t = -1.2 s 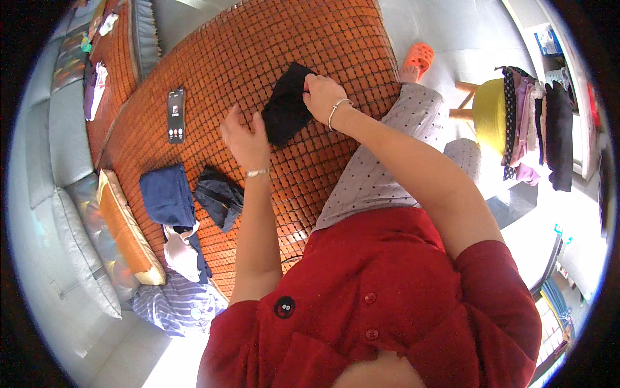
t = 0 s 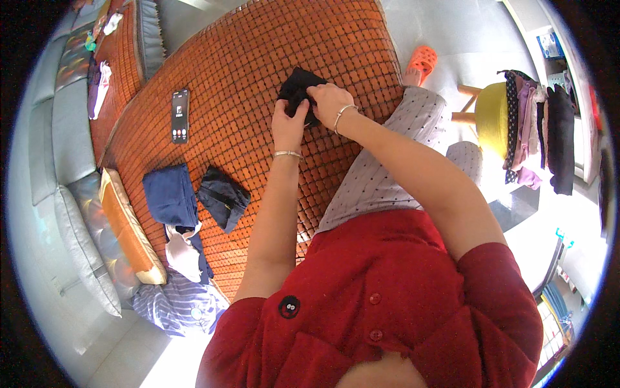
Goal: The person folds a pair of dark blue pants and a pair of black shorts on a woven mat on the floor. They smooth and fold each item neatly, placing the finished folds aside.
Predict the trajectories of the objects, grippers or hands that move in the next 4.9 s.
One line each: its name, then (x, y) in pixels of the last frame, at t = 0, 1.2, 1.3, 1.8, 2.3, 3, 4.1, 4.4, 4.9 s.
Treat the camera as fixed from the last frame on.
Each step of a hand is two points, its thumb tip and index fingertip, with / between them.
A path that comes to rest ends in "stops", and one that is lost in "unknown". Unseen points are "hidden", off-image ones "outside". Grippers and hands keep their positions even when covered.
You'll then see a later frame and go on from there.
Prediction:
left hand: (304, 98)/(295, 103) (307, 95)/(302, 100) (306, 93)/(304, 97) (319, 100)/(315, 93) (332, 107)/(320, 94) (329, 110)/(314, 92) (306, 90)/(298, 92) (294, 96)/(289, 97) (298, 116)/(289, 115)
right hand: (314, 106)/(313, 96) (322, 102)/(324, 97) (322, 99)/(324, 93) (325, 88)/(322, 83) (325, 99)/(320, 94) (324, 94)/(322, 90) (303, 79)/(304, 76) (301, 105)/(298, 100) (327, 100)/(325, 90)

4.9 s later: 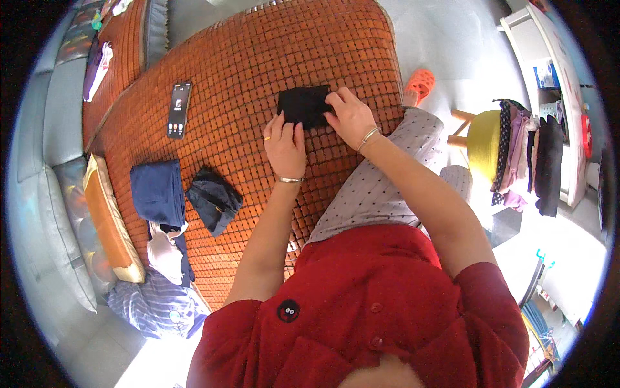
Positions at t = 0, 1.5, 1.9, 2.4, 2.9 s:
left hand: (300, 124)/(291, 122) (328, 104)/(311, 81) (323, 98)/(292, 71) (312, 130)/(310, 101) (277, 105)/(278, 104)
right hand: (330, 112)/(330, 102) (341, 131)/(340, 125) (357, 102)/(358, 103) (355, 101)/(355, 104) (354, 100)/(353, 103)

